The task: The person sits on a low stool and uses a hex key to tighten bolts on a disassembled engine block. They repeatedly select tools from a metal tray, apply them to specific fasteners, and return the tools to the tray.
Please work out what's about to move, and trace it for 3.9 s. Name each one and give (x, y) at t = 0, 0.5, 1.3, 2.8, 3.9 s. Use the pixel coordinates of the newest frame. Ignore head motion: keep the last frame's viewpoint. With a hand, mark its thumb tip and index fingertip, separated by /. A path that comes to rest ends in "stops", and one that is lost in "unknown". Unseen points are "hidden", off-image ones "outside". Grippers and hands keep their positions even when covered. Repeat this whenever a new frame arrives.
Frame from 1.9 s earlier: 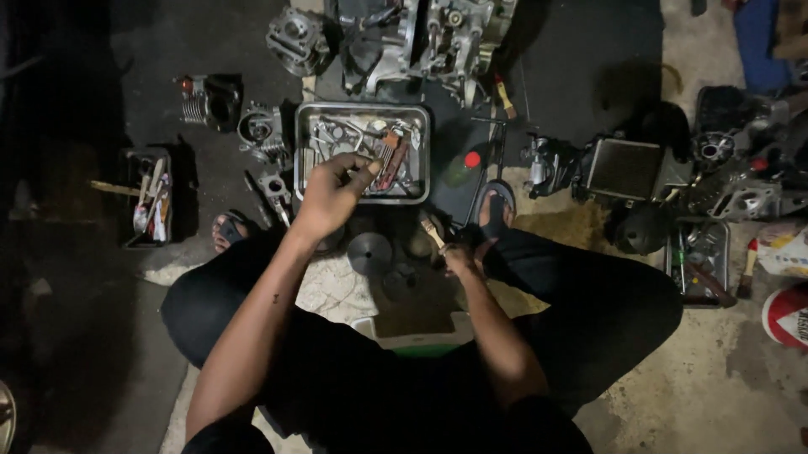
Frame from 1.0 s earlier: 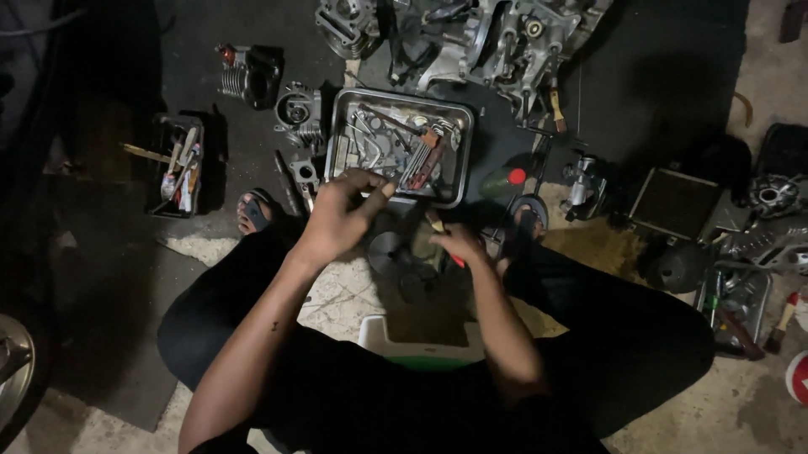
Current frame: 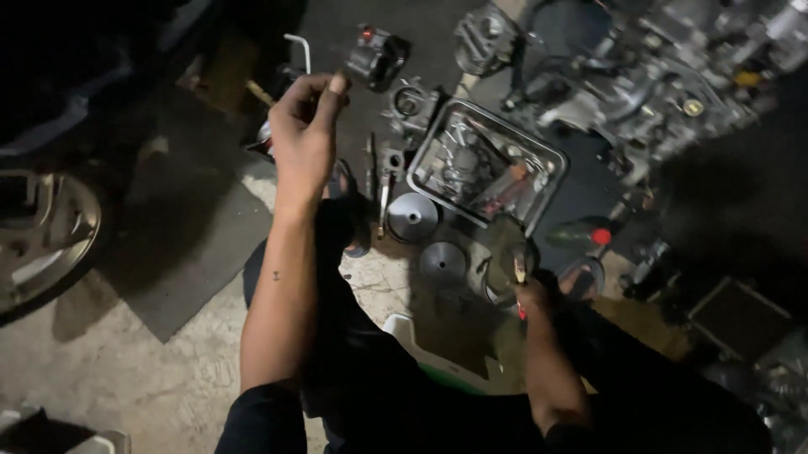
L-shaped metal hex wrench: (307, 66) (262, 70) (288, 79) (349, 89) (319, 93)
round metal pulley disc: (413, 217) (413, 217) (414, 219) (479, 213) (480, 209)
left hand: (338, 82)/(345, 90) (295, 81)/(305, 86) (316, 104)/(320, 111) (371, 114)/(373, 120) (340, 119)/(339, 120)
right hand: (506, 281)/(514, 283) (508, 247)/(506, 249) (433, 224)/(444, 226) (490, 235)/(489, 235) (425, 230)/(435, 228)

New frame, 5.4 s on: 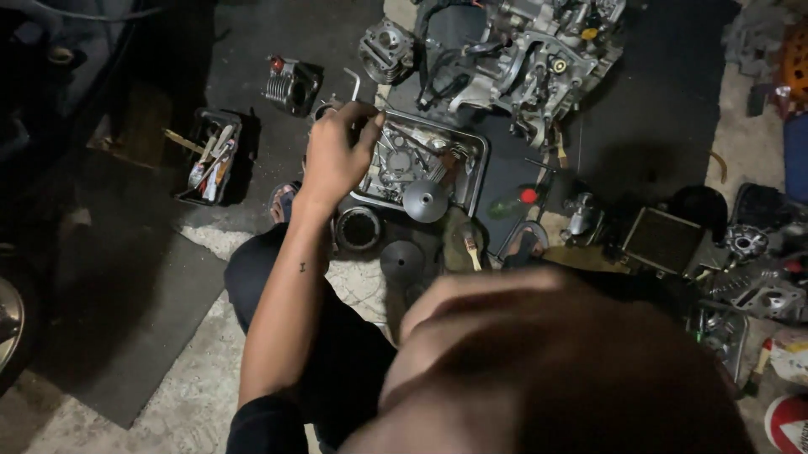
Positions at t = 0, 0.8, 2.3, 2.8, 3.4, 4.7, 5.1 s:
L-shaped metal hex wrench: (353, 98) (417, 125) (468, 134) (471, 141) (491, 135) (494, 76) (500, 46)
left hand: (382, 117)/(380, 115) (435, 150)/(441, 139) (479, 142)/(471, 139) (476, 146)/(469, 142) (489, 124)/(479, 99) (512, 73)/(498, 57) (508, 20)/(500, 6)
right hand: (470, 269)/(429, 226) (470, 187)/(467, 155) (484, 183)/(485, 171) (474, 190)/(478, 178) (519, 156)/(509, 150) (488, 121)/(484, 113) (497, 91)/(492, 85)

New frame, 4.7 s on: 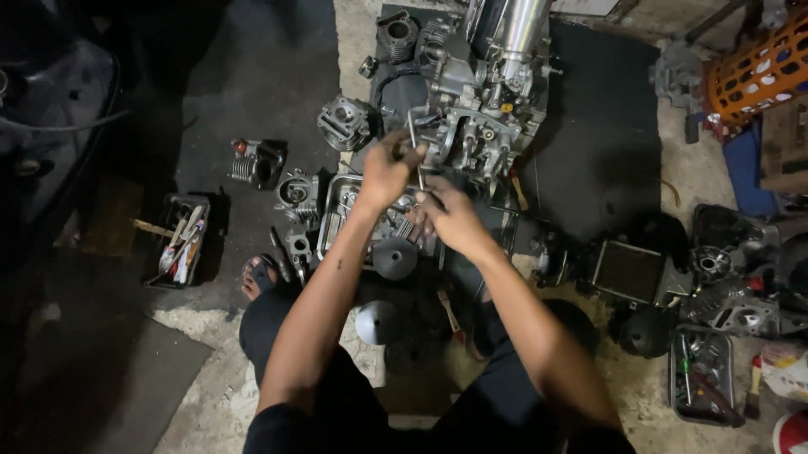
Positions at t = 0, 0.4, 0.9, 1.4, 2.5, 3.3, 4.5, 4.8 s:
L-shaped metal hex wrench: (417, 154) (424, 123) (436, 120) (437, 126) (429, 135) (431, 143) (440, 130) (436, 124)
left hand: (432, 150)/(421, 135) (427, 101)/(420, 89) (447, 94)/(446, 84) (451, 97)/(452, 93) (444, 102)/(448, 101) (442, 106)/(446, 103) (449, 102)/(451, 104) (452, 101)/(452, 99)
right hand: (416, 195)/(414, 186) (427, 163)/(423, 157) (432, 156)/(428, 150) (429, 160)/(429, 153) (419, 162)/(422, 154) (424, 174)/(425, 169) (434, 142)/(430, 142) (436, 138)/(422, 140)

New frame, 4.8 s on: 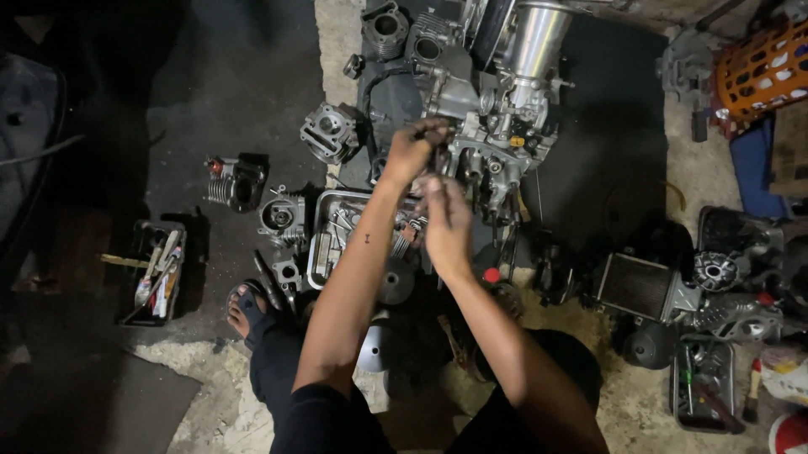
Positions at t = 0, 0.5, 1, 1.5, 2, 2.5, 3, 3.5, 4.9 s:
L-shaped metal hex wrench: (436, 161) (412, 129) (406, 122) stops
left hand: (453, 131)/(452, 126) (411, 119)/(410, 116) (409, 116)/(405, 116) (413, 116)/(407, 120) (419, 113)/(418, 116) (429, 117)/(423, 124) (427, 112)/(430, 111) (436, 112)/(426, 130) (432, 127)/(438, 119)
right hand: (437, 185)/(421, 185) (427, 183)/(450, 163) (398, 216)/(404, 188) (404, 214)/(407, 190) (402, 214)/(409, 187) (402, 213)/(406, 191) (403, 214)/(412, 189) (406, 217)/(412, 191) (406, 234)/(409, 204)

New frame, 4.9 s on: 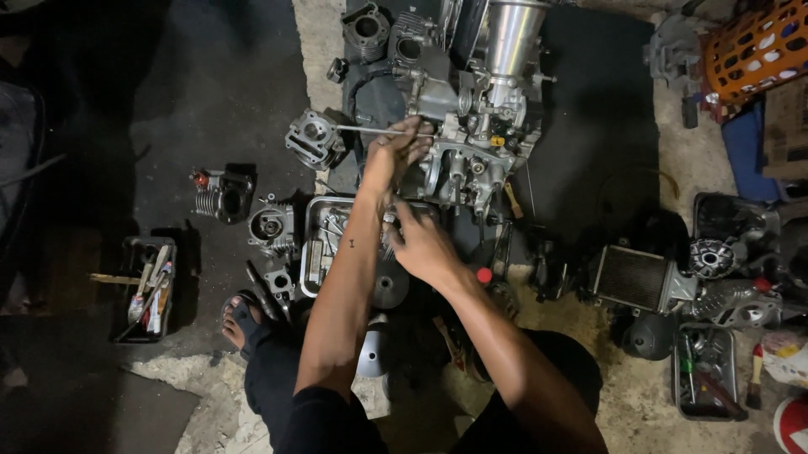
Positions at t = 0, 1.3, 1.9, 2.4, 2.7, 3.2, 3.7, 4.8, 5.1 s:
L-shaped metal hex wrench: (384, 131) (385, 127) (387, 126) (384, 125) (386, 128) (386, 130) (384, 123) (406, 112) (410, 114)
left hand: (412, 129)/(419, 121) (425, 120)/(420, 134) (418, 126)/(422, 120) (428, 118)/(418, 118) (417, 127)/(423, 115) (421, 123)/(418, 142) (417, 125)/(427, 133) (433, 125)/(433, 134) (435, 135)/(431, 148)
right hand: (390, 240)/(393, 209) (388, 237)/(389, 216) (391, 242)/(389, 225) (397, 239)/(395, 224) (393, 249)/(390, 234) (393, 247)/(392, 230) (388, 251)/(387, 237) (392, 260)/(393, 249) (393, 258)/(394, 252)

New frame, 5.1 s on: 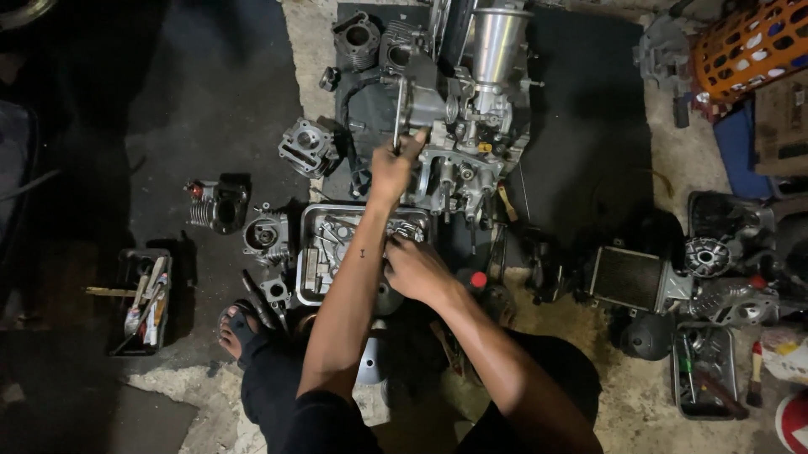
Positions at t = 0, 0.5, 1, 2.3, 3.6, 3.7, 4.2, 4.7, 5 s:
L-shaped metal hex wrench: (398, 122) (394, 124) (398, 123) (373, 119) (371, 132) stops
left hand: (422, 142)/(420, 155) (420, 129)/(420, 148) (421, 134)/(421, 144) (382, 117)/(380, 114) (385, 130)/(384, 131) (387, 129)/(385, 139) (379, 128)/(389, 119) (390, 124)/(382, 131) (386, 134)/(388, 125)

